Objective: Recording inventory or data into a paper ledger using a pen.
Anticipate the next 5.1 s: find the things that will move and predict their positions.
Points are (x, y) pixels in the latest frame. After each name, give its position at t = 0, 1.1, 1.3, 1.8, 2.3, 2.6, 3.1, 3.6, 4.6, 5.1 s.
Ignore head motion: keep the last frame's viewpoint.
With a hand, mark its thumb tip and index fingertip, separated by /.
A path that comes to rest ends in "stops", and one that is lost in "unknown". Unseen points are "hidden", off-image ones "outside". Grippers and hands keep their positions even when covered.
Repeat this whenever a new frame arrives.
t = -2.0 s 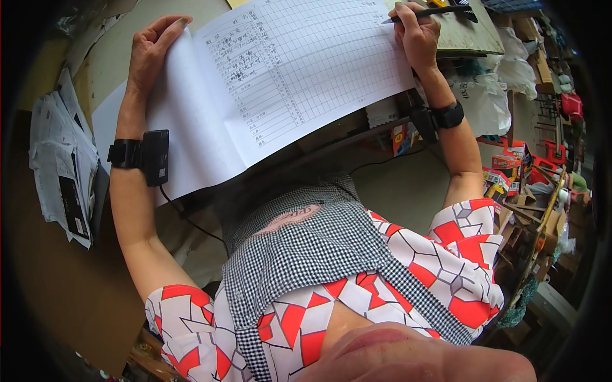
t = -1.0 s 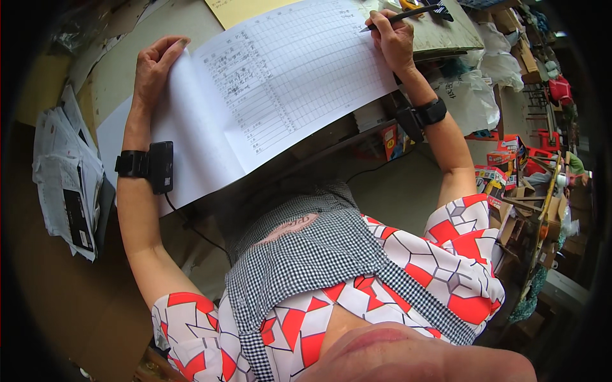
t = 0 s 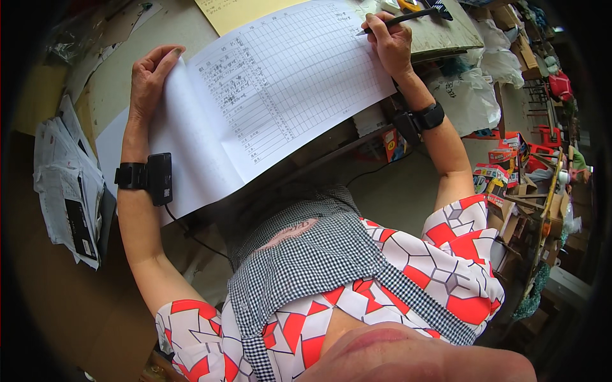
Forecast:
black pen: (400, 19) (399, 21) (398, 21) (398, 21) (398, 21) (397, 23) (369, 26) (365, 26) (371, 27) (372, 27)

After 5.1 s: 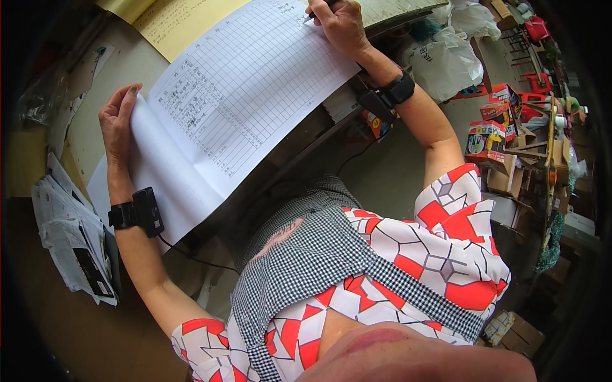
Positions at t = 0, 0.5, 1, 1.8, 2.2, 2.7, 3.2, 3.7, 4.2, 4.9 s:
black pen: (322, 9) (323, 9) (338, 6) outside outside outside outside outside outside (371, 4)
white correction fluid bottle: hidden hidden hidden hidden outside outside outside outside stops
left hand: (132, 92)/(139, 86) (132, 92)/(138, 85) (135, 92)/(141, 86) (143, 89)/(147, 87) (146, 88)/(150, 86) (168, 82)/(171, 81) (183, 74)/(185, 72) (164, 86)/(167, 84) (144, 103)/(148, 99) (141, 104)/(145, 98)
right hand: (314, 3)/(311, 16) (317, 1)/(313, 15) outside/(324, 16) outside outside outside outside (363, 4)/outside (351, 5)/outside (331, 5)/(333, 1)

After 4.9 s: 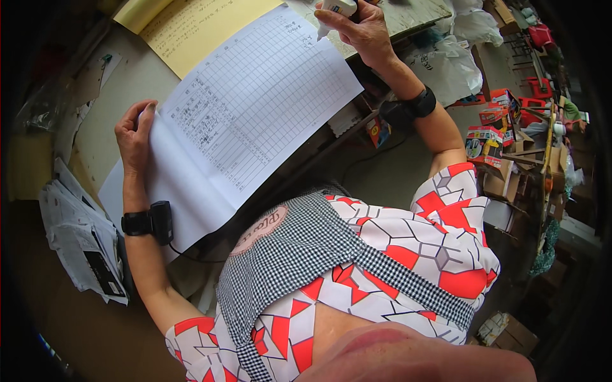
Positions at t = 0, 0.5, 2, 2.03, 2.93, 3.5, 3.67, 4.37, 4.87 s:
black pen: (355, 11) (338, 12) (323, 19) (323, 19) (317, 23) (316, 25) stops
white correction fluid bottle: (336, 11) (319, 19) (307, 26) (307, 26) (301, 31) (302, 34) stops
left hand: (149, 107)/(154, 102) (147, 107)/(151, 103) (141, 110)/(146, 106) stops
right hand: (318, 15)/(321, 11) (306, 29)/(310, 21) (294, 39)/(299, 33) (293, 38)/(299, 32) (289, 42)/(293, 35) (288, 42)/(292, 35) (287, 43)/(293, 36) (288, 46)/(296, 40) (286, 45)/(293, 42)

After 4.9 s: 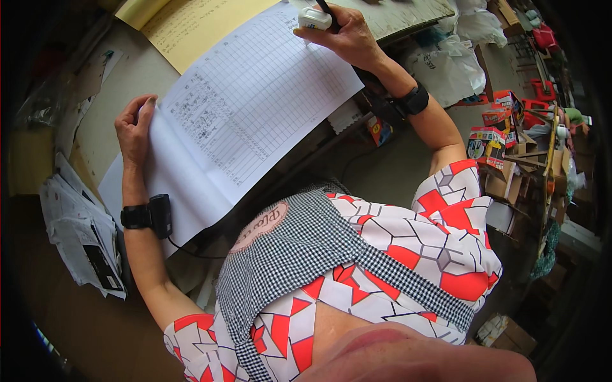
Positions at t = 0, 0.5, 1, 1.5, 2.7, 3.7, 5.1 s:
black pen: (328, 13) (349, 4) outside (282, 5) (304, 10) (304, 9) (311, 7)
white correction fluid bottle: (313, 22) (334, 5) (357, 20) stops
left hand: (150, 102)/(153, 98) (151, 101)/(154, 98) (154, 103)/(157, 101) (162, 105)/(168, 102) (166, 109)/(172, 103) (166, 110)/(172, 104) (163, 112)/(169, 107)
right hand: (300, 31)/(308, 27) (326, 5)/outside outside/(339, 5) (260, 11)/(258, 22) (275, 25)/(274, 28) (278, 22)/(280, 27) (286, 16)/(284, 24)

